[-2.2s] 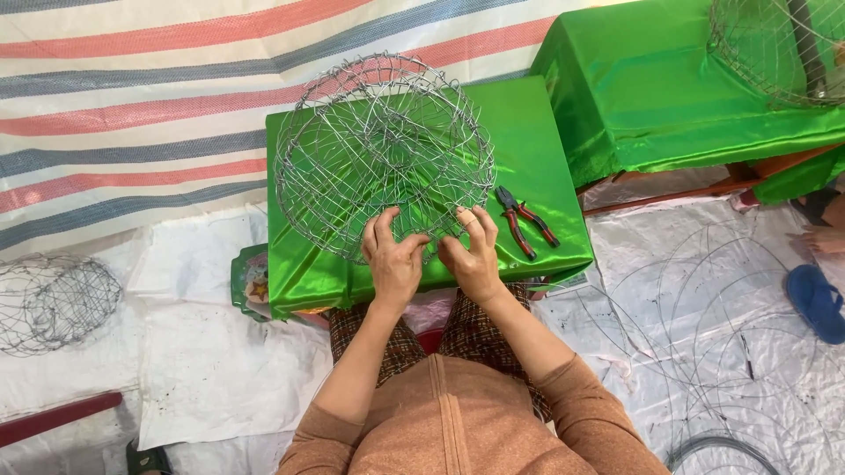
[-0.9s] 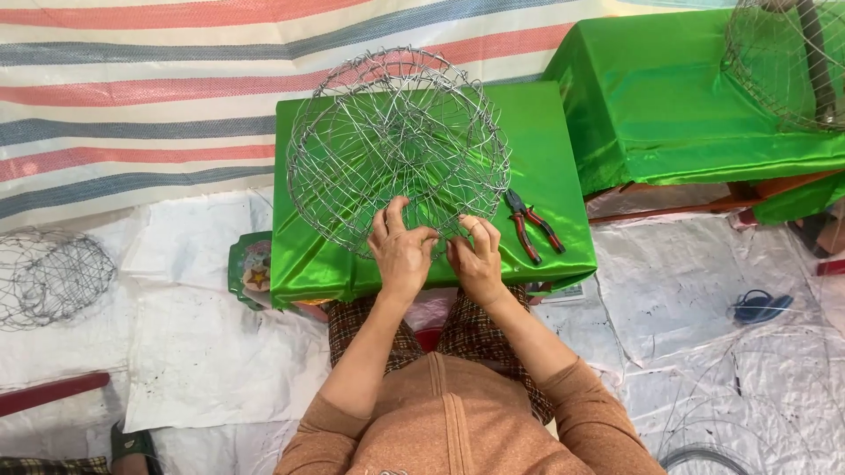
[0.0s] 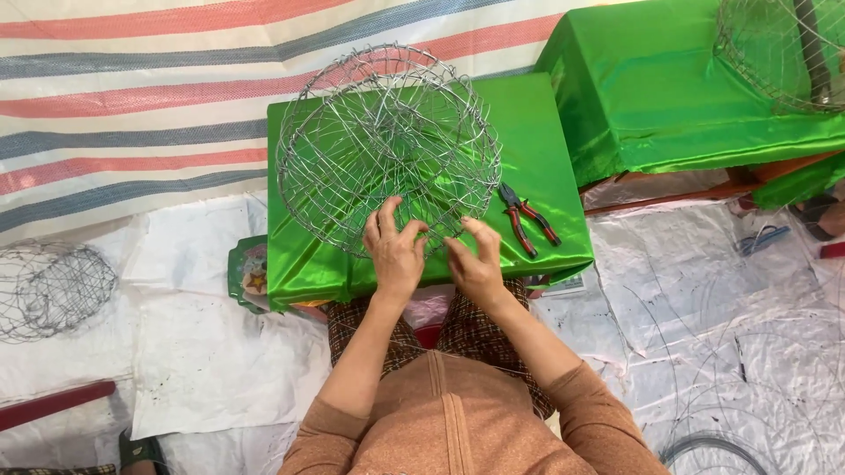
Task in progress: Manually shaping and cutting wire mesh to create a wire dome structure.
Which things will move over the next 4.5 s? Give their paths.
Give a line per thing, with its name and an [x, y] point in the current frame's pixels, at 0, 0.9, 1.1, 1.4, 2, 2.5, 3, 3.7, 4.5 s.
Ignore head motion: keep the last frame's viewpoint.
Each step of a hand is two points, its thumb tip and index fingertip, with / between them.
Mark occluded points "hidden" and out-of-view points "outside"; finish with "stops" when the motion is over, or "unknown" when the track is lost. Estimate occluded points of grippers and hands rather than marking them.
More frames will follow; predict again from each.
left hand: [422, 237]/[423, 232] [424, 235]/[415, 217] [423, 237]/[414, 215] [424, 239]/[424, 217] [422, 237]/[426, 213] [418, 240]/[427, 208] [417, 242]/[432, 205] [421, 238]/[427, 206] [424, 225]/[420, 212]
right hand: [452, 243]/[447, 239] [441, 223]/[446, 221] [445, 222]/[447, 217] [453, 221]/[446, 221] [454, 239]/[475, 225] [438, 221]/[459, 215] [441, 221]/[460, 217] [431, 218]/[459, 211] [439, 225]/[450, 224]

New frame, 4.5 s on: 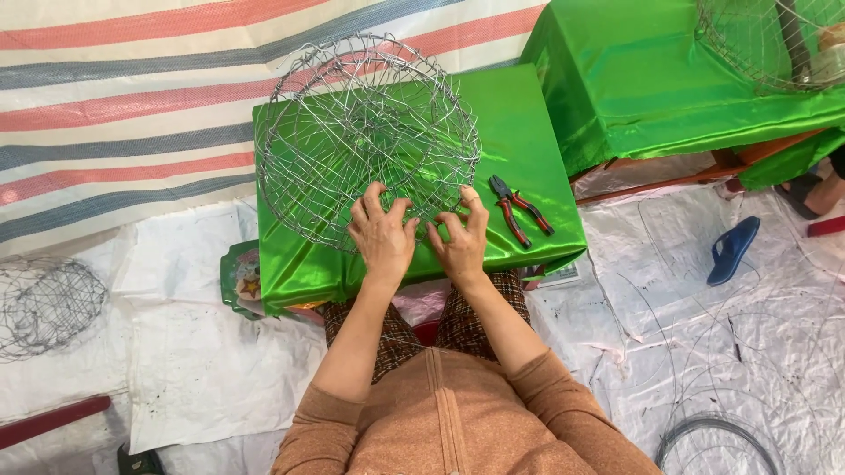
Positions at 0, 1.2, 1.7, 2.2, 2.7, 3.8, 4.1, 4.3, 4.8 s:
left hand: [412, 220]/[407, 207] [406, 227]/[406, 221] [421, 221]/[427, 227] [413, 223]/[419, 231] [417, 222]/[423, 230] [332, 230]/[272, 220] [372, 214]/[291, 207] [373, 202]/[286, 194] [301, 188]/[252, 194]
right hand: [427, 219]/[438, 218] [430, 209]/[436, 215] [431, 211]/[439, 219] [425, 220]/[428, 229] [431, 222]/[431, 217] [461, 214]/[479, 189] [429, 225]/[461, 195] [421, 220]/[463, 198] [489, 138]/[496, 127]

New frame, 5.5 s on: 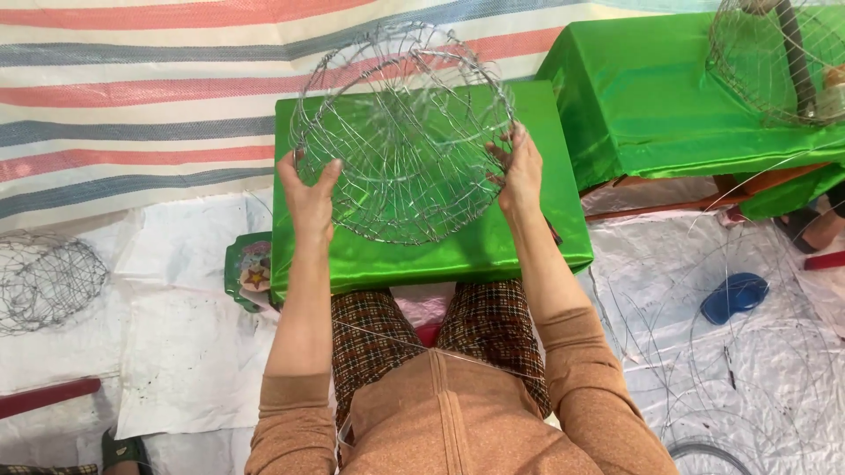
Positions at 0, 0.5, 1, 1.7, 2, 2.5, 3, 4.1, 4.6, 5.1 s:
silver wire mesh dome cage: [403, 133] [449, 161] [478, 250] [471, 232] [431, 201] [421, 183] [414, 171] [424, 176] [416, 165] [438, 209]
left hand: [338, 159]/[299, 149] [307, 206]/[306, 175] [398, 275]/[394, 256] [390, 268]/[387, 243] [374, 257]/[371, 237] [364, 276]/[366, 264] [360, 223]/[307, 174] [397, 185]/[390, 143] [406, 187]/[394, 142] [334, 179]/[325, 150]
right hand: [523, 127]/[510, 124] [557, 184]/[545, 157] [584, 198]/[577, 167] [561, 189]/[553, 168] [550, 192]/[547, 178] [524, 217]/[520, 201] [511, 267]/[506, 262] [401, 183]/[401, 165] [412, 181]/[383, 174] [390, 217]/[398, 180]

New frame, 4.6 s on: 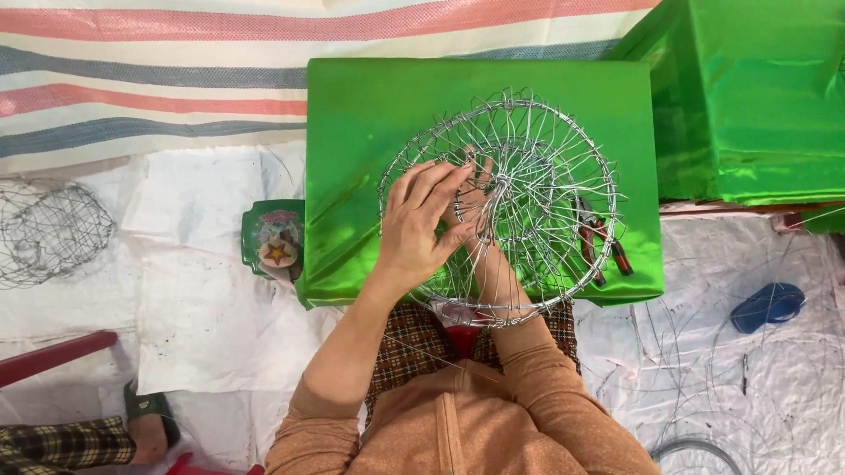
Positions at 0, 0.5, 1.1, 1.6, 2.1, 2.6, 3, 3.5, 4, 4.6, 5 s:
silver wire mesh dome cage: [499, 208] [493, 218] [509, 203] [517, 227] [509, 276] [515, 274] [510, 273] [519, 280] [526, 286] stops
left hand: [482, 235]/[471, 168] [383, 197]/[374, 160] [370, 191]/[383, 190] [381, 242]/[399, 231] [389, 288]/[400, 267] [397, 280]/[399, 258] [388, 278]/[401, 263] [398, 279]/[404, 257] [401, 284]/[407, 255] [400, 286]/[407, 257] [403, 291]/[410, 262]
right hand: [467, 185]/[432, 170] [429, 209]/[442, 167] [416, 302]/[395, 274] [456, 380]/[405, 341] [437, 269]/[435, 257] [417, 270]/[413, 236] [437, 253]/[431, 233] [448, 273]/[447, 259] [448, 273]/[445, 260] [441, 267]/[437, 252] [463, 257]/[461, 249]

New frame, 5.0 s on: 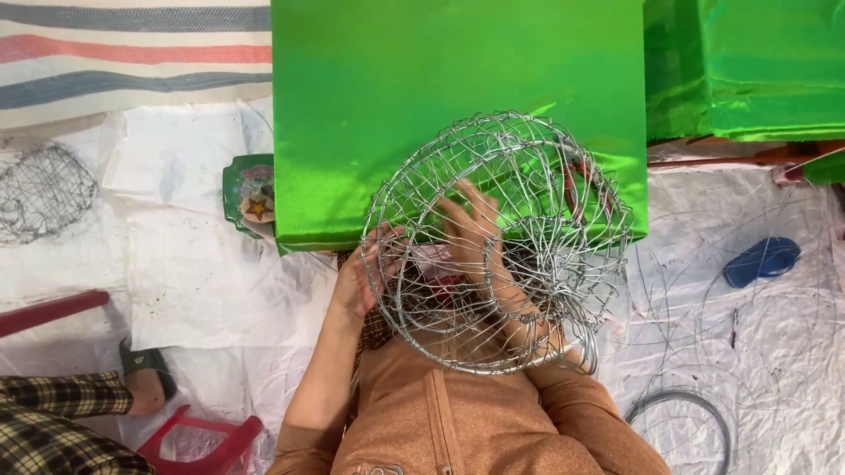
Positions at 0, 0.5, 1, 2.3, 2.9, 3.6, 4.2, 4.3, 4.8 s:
silver wire mesh dome cage: [495, 243] [494, 243] [495, 246] [474, 231] [462, 198] [474, 199] [481, 188] stops
red and black handled pliers: [584, 183] [584, 183] [584, 183] [584, 183] [575, 186] [561, 339] [470, 280] [458, 272] [460, 267]
left hand: [377, 250]/[386, 221] [377, 246]/[383, 221] [377, 248]/[385, 224] [363, 239]/[378, 225] [359, 232]/[385, 229] [368, 227]/[387, 224] [370, 228]/[386, 229] [369, 227]/[388, 230] [375, 234]/[387, 230]
right hand: [439, 215]/[437, 207] [434, 218]/[428, 212] [428, 237]/[433, 226] [543, 367]/[529, 353] [576, 194]/[587, 182] [563, 368]/[554, 363] [482, 308]/[477, 292] [470, 305]/[463, 277] [473, 296]/[459, 283]

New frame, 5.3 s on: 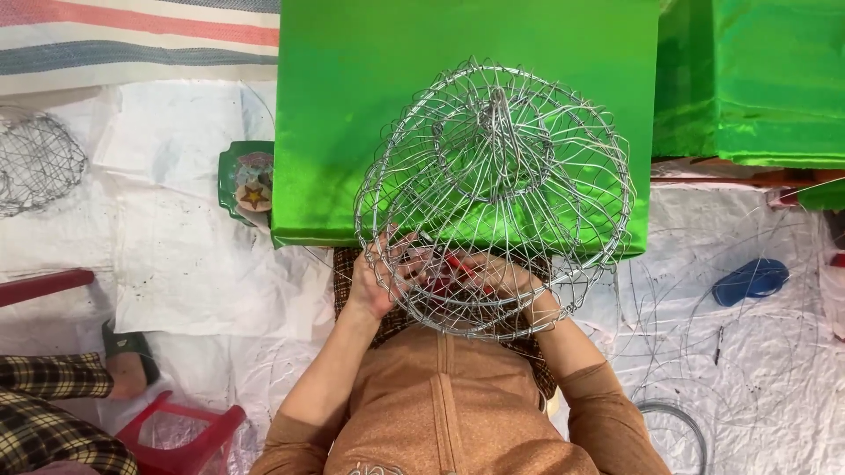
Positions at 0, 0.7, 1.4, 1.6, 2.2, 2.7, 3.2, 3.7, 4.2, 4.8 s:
silver wire mesh dome cage: [494, 201] [495, 204] [495, 207] [497, 210] [501, 217] [511, 208] [506, 204] [506, 201] [512, 204] [510, 209]
red and black handled pliers: [461, 268] [463, 268] [461, 270] [462, 270] [469, 279] [469, 284] [466, 287] [477, 284] stops
left hand: [381, 236]/[396, 227] [385, 248]/[396, 227] [385, 251]/[394, 234] [384, 252]/[393, 239] [392, 257]/[402, 249] [400, 260]/[410, 248] [394, 257]/[406, 246] [396, 254]/[408, 245] [406, 256]/[410, 240] [409, 256]/[417, 244]
right hand: [467, 285]/[449, 270] [475, 283]/[464, 274] [474, 291]/[461, 277] [473, 289]/[461, 275] [475, 293]/[464, 292] [475, 294]/[463, 293] [468, 328]/[463, 295] [462, 319]/[465, 298] [461, 319]/[464, 303] [465, 305]/[473, 302]

